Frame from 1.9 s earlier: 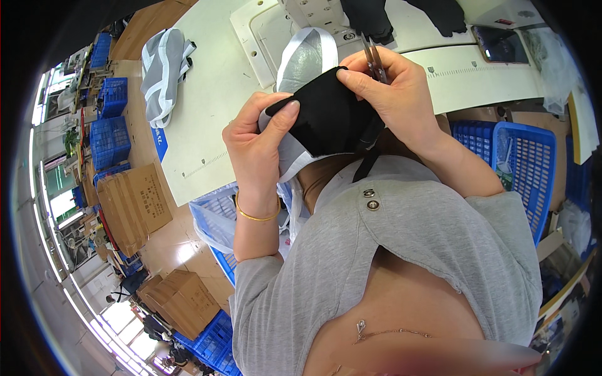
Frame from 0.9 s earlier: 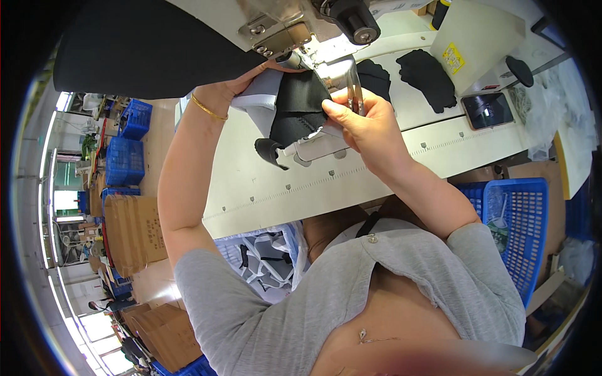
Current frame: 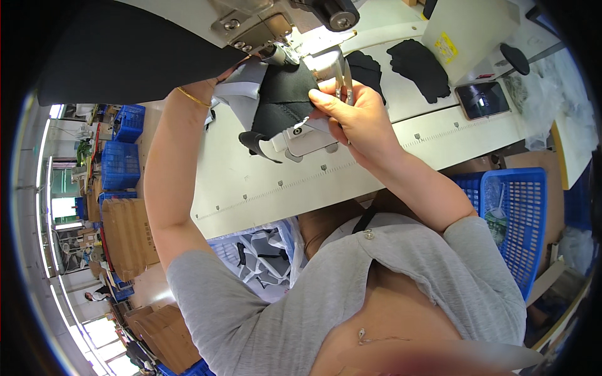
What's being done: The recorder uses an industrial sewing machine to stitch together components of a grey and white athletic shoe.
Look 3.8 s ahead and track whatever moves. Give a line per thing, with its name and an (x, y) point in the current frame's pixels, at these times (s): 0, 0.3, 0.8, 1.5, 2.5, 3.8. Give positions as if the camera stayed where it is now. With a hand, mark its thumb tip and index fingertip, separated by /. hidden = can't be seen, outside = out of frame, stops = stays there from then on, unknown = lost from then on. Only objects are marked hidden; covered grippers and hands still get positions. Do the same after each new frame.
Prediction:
grey and white shoe upper with black lining: (273, 102) (264, 100) (283, 103) (286, 95) (284, 90) (284, 114)
metal thread snips: (337, 84) (336, 85) (336, 95) (339, 100) (336, 100) (322, 92)
left hand: (244, 51)/(239, 34) (222, 44)/(217, 30) (283, 114)/(274, 84) (294, 108)/(305, 92) (294, 115)/(300, 94) (271, 102)/(285, 77)

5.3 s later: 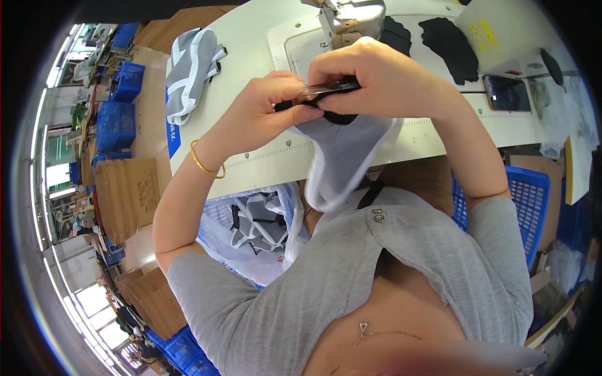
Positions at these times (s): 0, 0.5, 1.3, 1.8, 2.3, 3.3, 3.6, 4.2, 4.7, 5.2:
grey and white shoe upper with black lining: (343, 141) (349, 145) (364, 143) (365, 146) (364, 141) (321, 93) (319, 92) (334, 82) (330, 73) (330, 66)
metal thread snips: (325, 89) (429, 91) (378, 117) (381, 111) (384, 113) (394, 33) (393, 35) (389, 48) (398, 47) (386, 28)
left hand: (311, 118)/(314, 103) (333, 125)/(341, 117) (331, 111)/(337, 102) (337, 123)/(336, 111) (332, 112)/(329, 103) (308, 8)/(304, 5) (306, 10)/(302, 2) (352, 83)/(348, 42) (354, 85)/(348, 52) (343, 61)/(337, 34)
right hand: (329, 104)/(325, 90) (405, 109)/(367, 89) (361, 126)/(358, 110) (363, 120)/(359, 109) (366, 123)/(370, 112) (358, 39)/(366, 50) (356, 39)/(363, 52) (356, 48)/(355, 56) (365, 47)/(358, 55) (354, 32)/(351, 40)

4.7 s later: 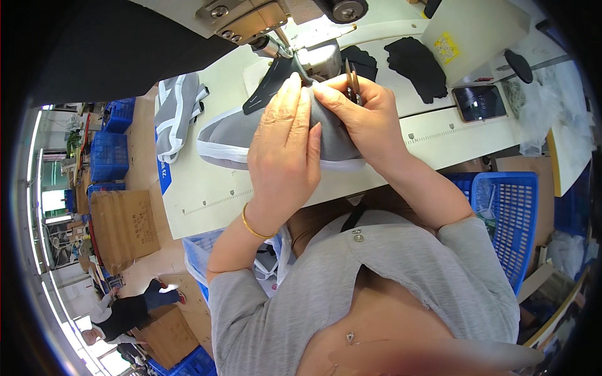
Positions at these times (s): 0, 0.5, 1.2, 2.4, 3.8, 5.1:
grey and white shoe upper with black lining: (292, 118) (292, 111) (298, 114) (287, 102) (327, 176) (301, 176)
metal thread snips: (353, 83) (341, 65) (351, 82) (349, 69) (367, 120) (345, 153)
left hand: (315, 126)/(306, 95) (303, 105)/(295, 79) (289, 72)/(293, 66) (258, 103)/(260, 93) (319, 151)/(315, 151) (313, 160)/(318, 159)
right hand: (321, 88)/(317, 96) (311, 75)/(310, 82) (320, 88)/(317, 95) (323, 83)/(328, 83) (353, 132)/(354, 122) (336, 162)/(322, 162)

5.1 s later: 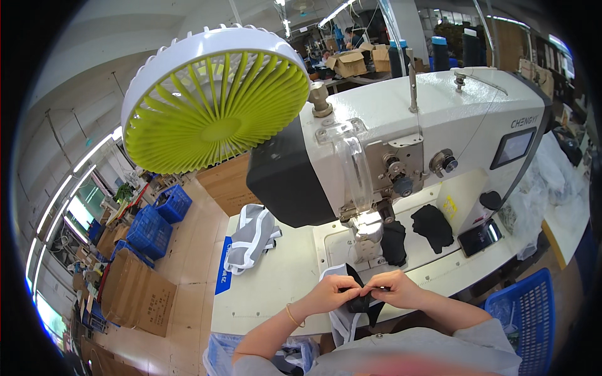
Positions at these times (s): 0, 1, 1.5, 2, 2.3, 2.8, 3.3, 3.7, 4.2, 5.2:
grey and white shoe upper with black lining: (348, 303) (353, 306) (353, 302) (337, 260) (337, 254) (334, 247) (341, 237) (328, 234) (332, 227) (333, 222)
metal thread snips: (379, 289) (380, 288) (382, 285) (378, 243) (382, 234) (375, 241) (377, 242) (376, 241) (374, 239) (367, 242)
left hand: (358, 293)/(360, 293) (362, 303)/(359, 299) (350, 289)/(348, 286) (344, 228)/(348, 216) (328, 209)/(339, 191) (344, 207)/(351, 201) (318, 242)/(317, 228) (357, 259)/(356, 243) (352, 245)/(355, 233) (345, 242)/(351, 230)
right hand: (373, 294)/(364, 294) (376, 296)/(379, 292) (378, 291)/(379, 285) (363, 247)/(362, 253) (367, 239)/(367, 248) (361, 243)/(360, 251) (364, 244)/(363, 251) (362, 243)/(360, 252) (361, 242)/(354, 245) (358, 248)/(347, 243)

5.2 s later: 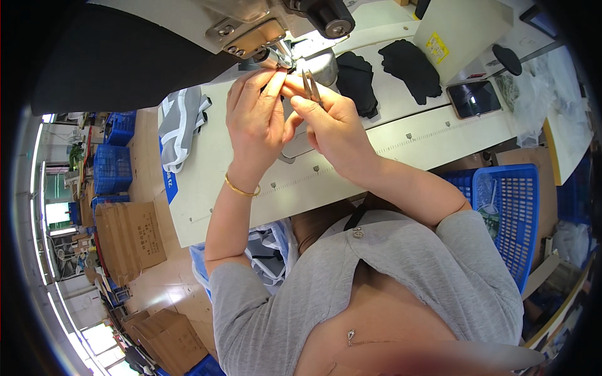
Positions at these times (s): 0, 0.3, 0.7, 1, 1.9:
grey and white shoe upper with black lining: (249, 68) (241, 79) (247, 75) (245, 107) (296, 192)
metal thread snips: (311, 89) (342, 104) (348, 118) (338, 128) (297, 144)
left hand: (278, 94)/(283, 74) (296, 105)/(266, 72) (279, 83)/(277, 66) (213, 111)/(217, 105) (254, 174)/(253, 165)
right hand: (298, 101)/(280, 96) (327, 110)/(308, 103) (335, 119)/(314, 117) (319, 129)/(303, 125) (290, 169)/(290, 165)

